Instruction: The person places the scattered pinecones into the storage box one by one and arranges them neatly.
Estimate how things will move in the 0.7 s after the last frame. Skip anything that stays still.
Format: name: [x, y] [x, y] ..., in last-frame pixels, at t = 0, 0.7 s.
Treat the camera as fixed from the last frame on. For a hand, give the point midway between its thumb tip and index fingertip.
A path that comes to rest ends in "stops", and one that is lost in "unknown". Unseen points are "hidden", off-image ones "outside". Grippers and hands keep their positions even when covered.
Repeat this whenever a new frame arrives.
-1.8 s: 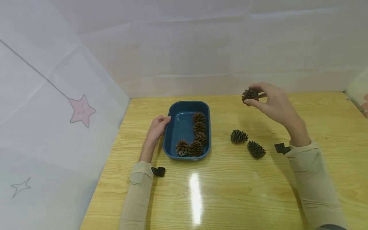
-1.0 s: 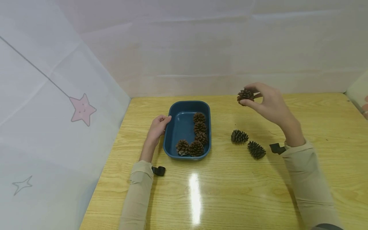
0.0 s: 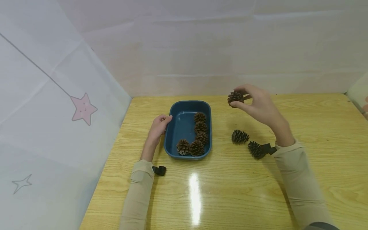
right hand: [229, 97] [221, 99]

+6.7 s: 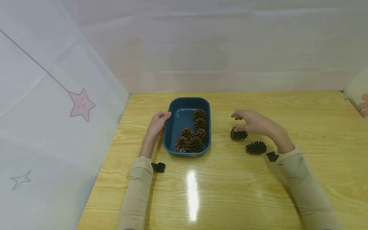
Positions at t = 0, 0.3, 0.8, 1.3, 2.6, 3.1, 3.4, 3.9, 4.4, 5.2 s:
brown pinecone: [239, 134] [239, 134] [238, 133] [238, 132] [239, 118] [241, 117] [243, 116] [243, 113] stops
right hand: [227, 123] [231, 127] [230, 131] [230, 134] [230, 110] [231, 111] [232, 109] [233, 107] [233, 108] [232, 110]

